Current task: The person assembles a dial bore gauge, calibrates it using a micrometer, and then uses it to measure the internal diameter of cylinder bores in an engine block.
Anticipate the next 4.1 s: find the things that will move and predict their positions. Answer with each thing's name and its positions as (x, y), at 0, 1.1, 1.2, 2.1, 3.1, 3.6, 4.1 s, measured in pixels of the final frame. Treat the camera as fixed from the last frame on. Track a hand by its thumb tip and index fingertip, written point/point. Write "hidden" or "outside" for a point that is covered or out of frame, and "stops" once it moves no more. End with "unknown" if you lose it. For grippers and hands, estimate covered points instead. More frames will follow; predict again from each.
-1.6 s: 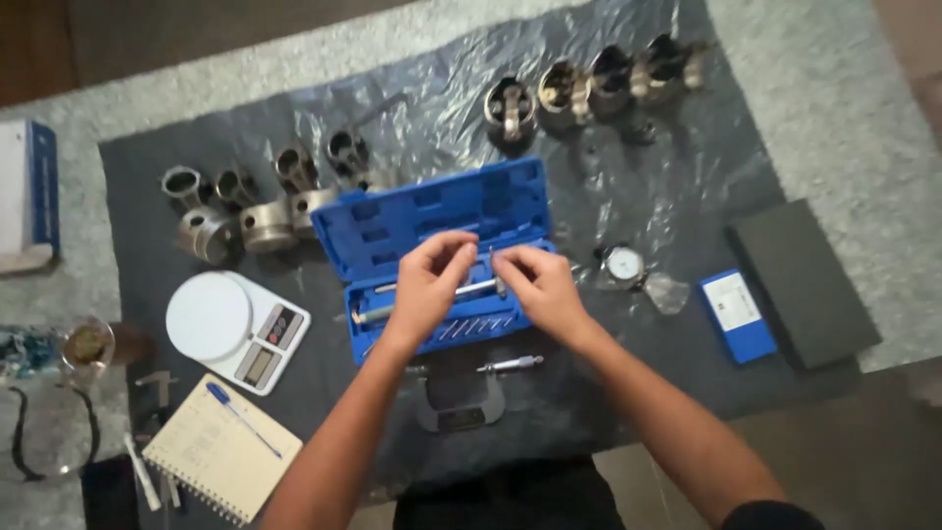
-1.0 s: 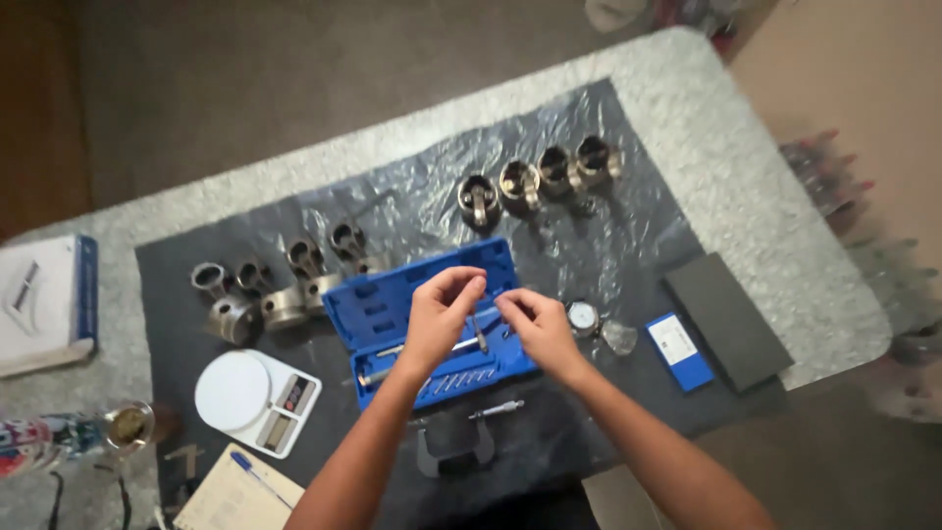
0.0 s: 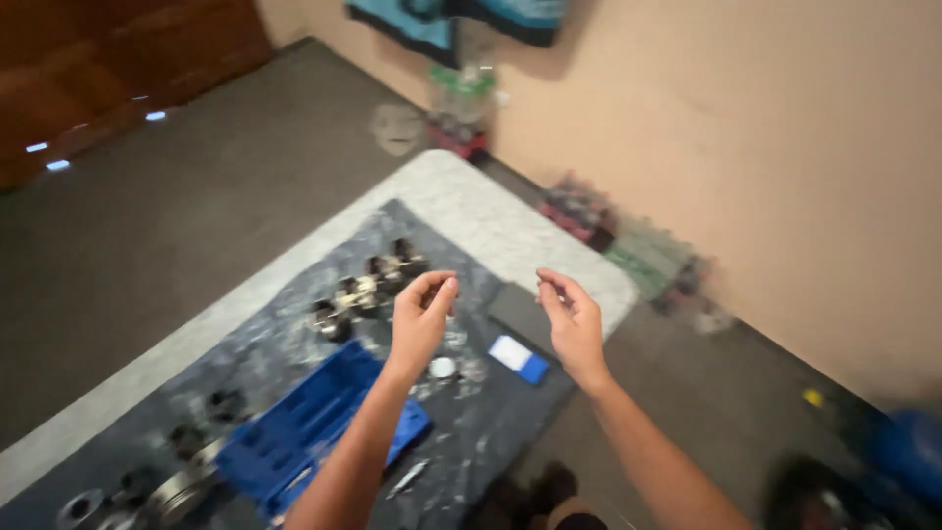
left hand: (451, 282)/(454, 275) outside outside outside outside outside outside
right hand: (546, 284)/(542, 271) outside outside outside outside outside outside

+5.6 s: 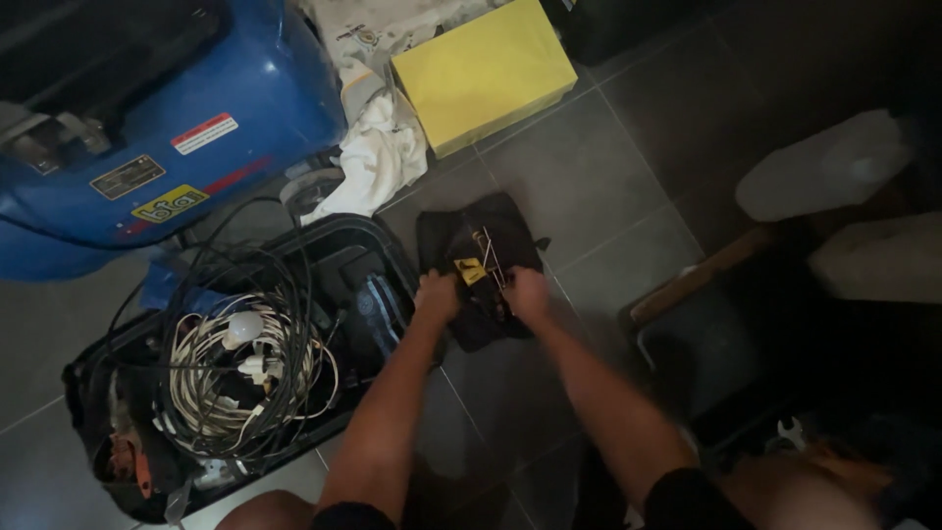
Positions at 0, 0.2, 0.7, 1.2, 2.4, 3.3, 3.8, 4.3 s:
yellow-handled screwdriver: (497, 271) (498, 272) (500, 274) (500, 262) (495, 252) hidden hidden hidden
left hand: (459, 300)/(454, 282) (479, 283)/(466, 281) (477, 282)/(446, 257) (479, 210)/(469, 201) (444, 172)/(441, 168) unknown
right hand: (507, 282)/(509, 272) (502, 284)/(505, 277) (501, 288)/(505, 277) (504, 270)/(500, 257) (499, 270)/(495, 246) unknown

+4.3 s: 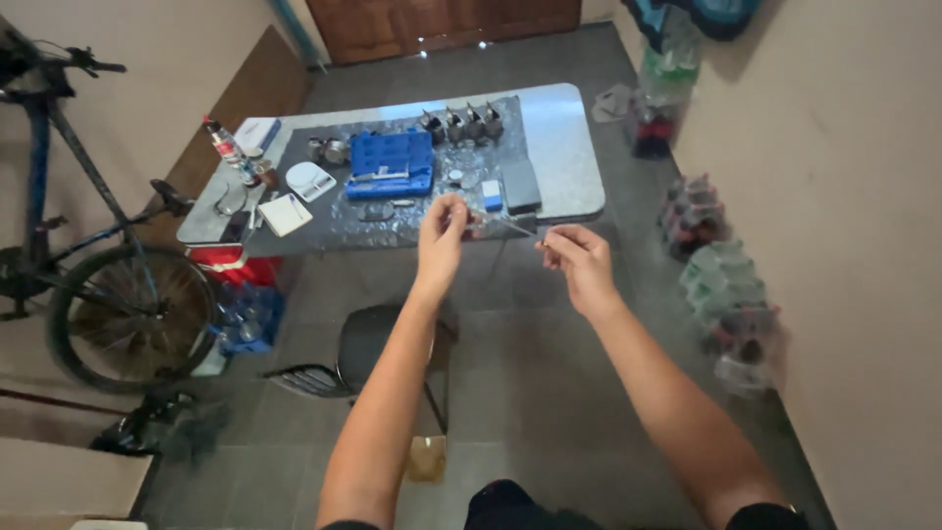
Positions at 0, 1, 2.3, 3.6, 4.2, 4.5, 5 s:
yellow-handled screwdriver: (530, 233) (450, 98) (469, 136) (362, 158) stops
dial indicator: (455, 177) (455, 177) (457, 170) (366, 169) stops
black dial protective cover: hidden hidden (464, 174) (362, 172) (359, 172) (360, 172) (355, 166)
small clear plastic bag: hidden hidden (468, 181) (368, 146) (363, 145) stops
left hand: (461, 204)/(467, 207) (412, 124)/(417, 128) (461, 180)/(462, 168) (360, 162)/(368, 155) (357, 160)/(364, 153) stops
right hand: (547, 238)/(549, 233) (445, 82)/(449, 84) (475, 119)/(467, 127) (362, 157)/(366, 157) (357, 158)/(361, 160) stops

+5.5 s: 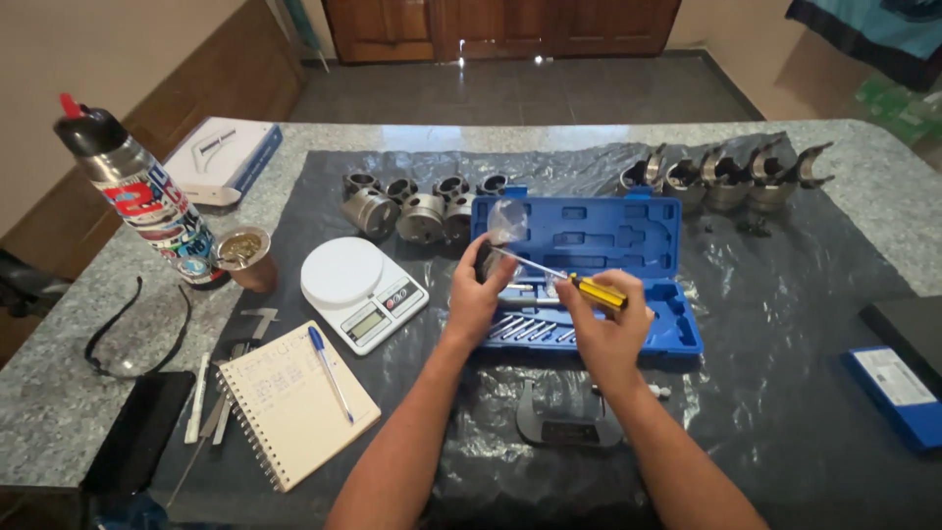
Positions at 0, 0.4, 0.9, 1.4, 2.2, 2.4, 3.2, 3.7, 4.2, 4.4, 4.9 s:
dial indicator: (495, 265) (473, 258) (476, 257) (474, 257) (479, 256) (481, 257) (480, 256) (483, 256) (476, 256) stops
black dial protective cover: (483, 261) (463, 255) (468, 256) (466, 254) (471, 253) (472, 254) (472, 253) (474, 253) (467, 251) stops
small clear plastic bag: (508, 222) (484, 215) (494, 223) (495, 222) (495, 218) (498, 221) (496, 217) (501, 217) (492, 216) stops
left hand: (515, 259)/(490, 235) (495, 253)/(468, 230) (499, 254)/(473, 230) (497, 252)/(473, 229) (501, 248)/(476, 229) (505, 250)/(479, 230) stops
right hand: (559, 286)/(599, 280) (567, 280)/(572, 270) (564, 287)/(556, 280) (566, 283)/(555, 283) (592, 261)/(589, 257) (570, 270)/(584, 260) (575, 275)/(586, 255) (572, 279)/(584, 265) (574, 283)/(582, 271) stops

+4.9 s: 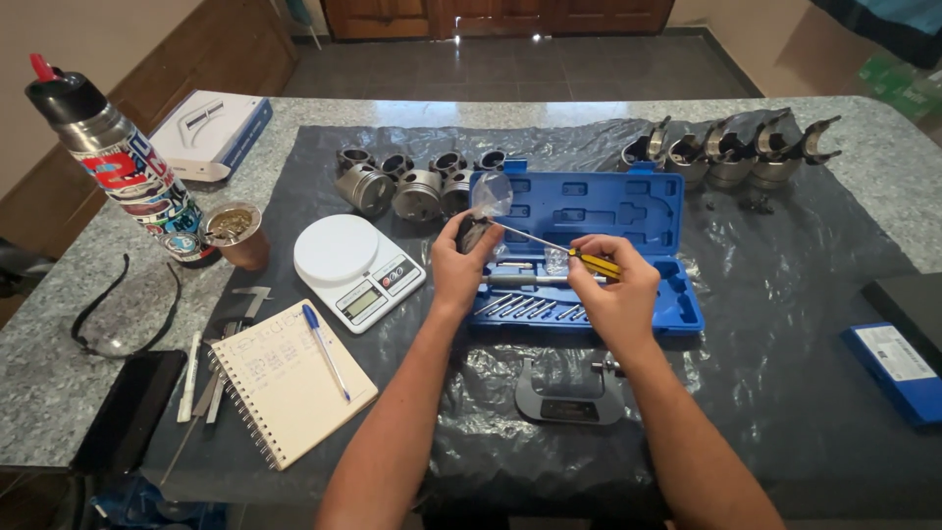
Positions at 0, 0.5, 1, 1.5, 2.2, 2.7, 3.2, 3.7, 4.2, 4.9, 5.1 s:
yellow-handled screwdriver: (561, 249) (553, 252) (567, 262) (567, 259) (566, 251) (569, 252) (734, 277) (892, 342) (836, 359) stops
dial indicator: (474, 236) (473, 237) (477, 241) (478, 241) (475, 238) (478, 238) (577, 260) (690, 277) (713, 276) (722, 289) (708, 292)
black dial protective cover: (465, 231) (464, 234) (470, 237) (470, 238) (466, 235) (471, 234) (572, 253) (693, 268) (718, 270) (726, 280) (709, 284)
small clear plastic bag: (492, 194) (493, 198) (501, 206) (501, 205) (495, 200) (499, 196) (616, 226) (735, 264) (752, 290) (782, 282) (756, 274)
left hand: (505, 229)/(481, 214) (505, 231)/(478, 214) (508, 239)/(484, 220) (510, 238)/(484, 218) (506, 234)/(482, 218) (509, 226)/(492, 218) (616, 260)/(598, 245) (726, 297)/(708, 282) (722, 298)/(722, 273) (750, 303)/(742, 277) (733, 299)/(720, 279)
right hand: (569, 261)/(581, 251) (567, 256)/(568, 257) (565, 269)/(565, 276) (581, 252)/(588, 240) (568, 253)/(567, 251) (581, 252)/(604, 235) (705, 262)/(745, 255) (845, 330)/(878, 322) (797, 367)/(816, 357) (735, 300)/(737, 289) (722, 300)/(727, 289)

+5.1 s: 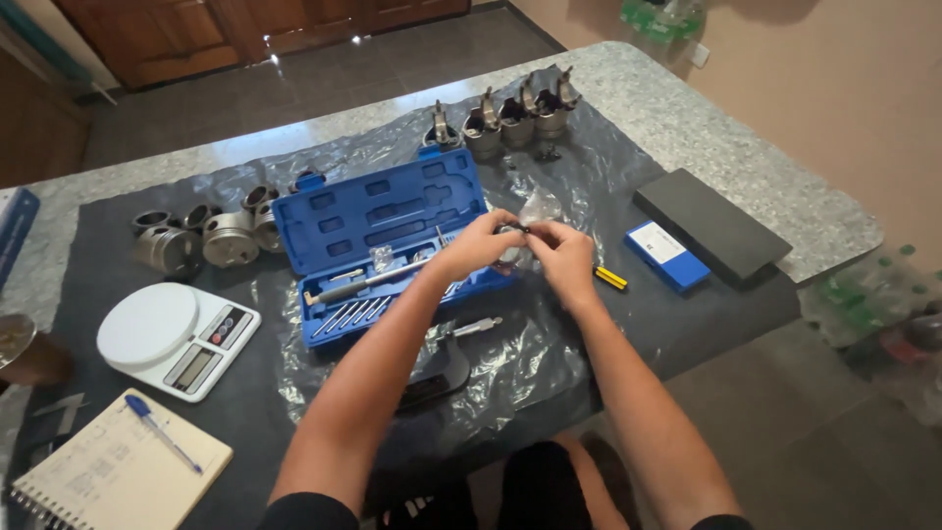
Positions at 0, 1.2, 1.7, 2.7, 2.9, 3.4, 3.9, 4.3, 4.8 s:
dial indicator: (514, 236) (511, 241) (522, 236) (581, 223) (584, 222) (577, 213) (548, 208) (555, 204) (524, 197)
black dial protective cover: (512, 228) (501, 236) (520, 217) (549, 216) (555, 201) hidden hidden hidden hidden
small clear plastic bag: (540, 208) (539, 219) (561, 222) (624, 238) (627, 238) (626, 228) (588, 220) (589, 218) (564, 203)
left hand: (527, 235)/(520, 221) (520, 221)/(525, 214) (527, 205)/(526, 209) (560, 215)/(559, 205) (570, 208)/(559, 183) (567, 211)/(569, 198) (533, 189)/(534, 180) (557, 194)/(556, 172) (527, 217)/(516, 187)
right hand: (528, 238)/(529, 227) (541, 221)/(541, 213) (535, 221)/(547, 213) (611, 217)/(619, 224) (615, 219)/(623, 226) (605, 206)/(606, 215) (557, 213)/(565, 200) (566, 205)/(565, 201) (595, 202)/(587, 199)

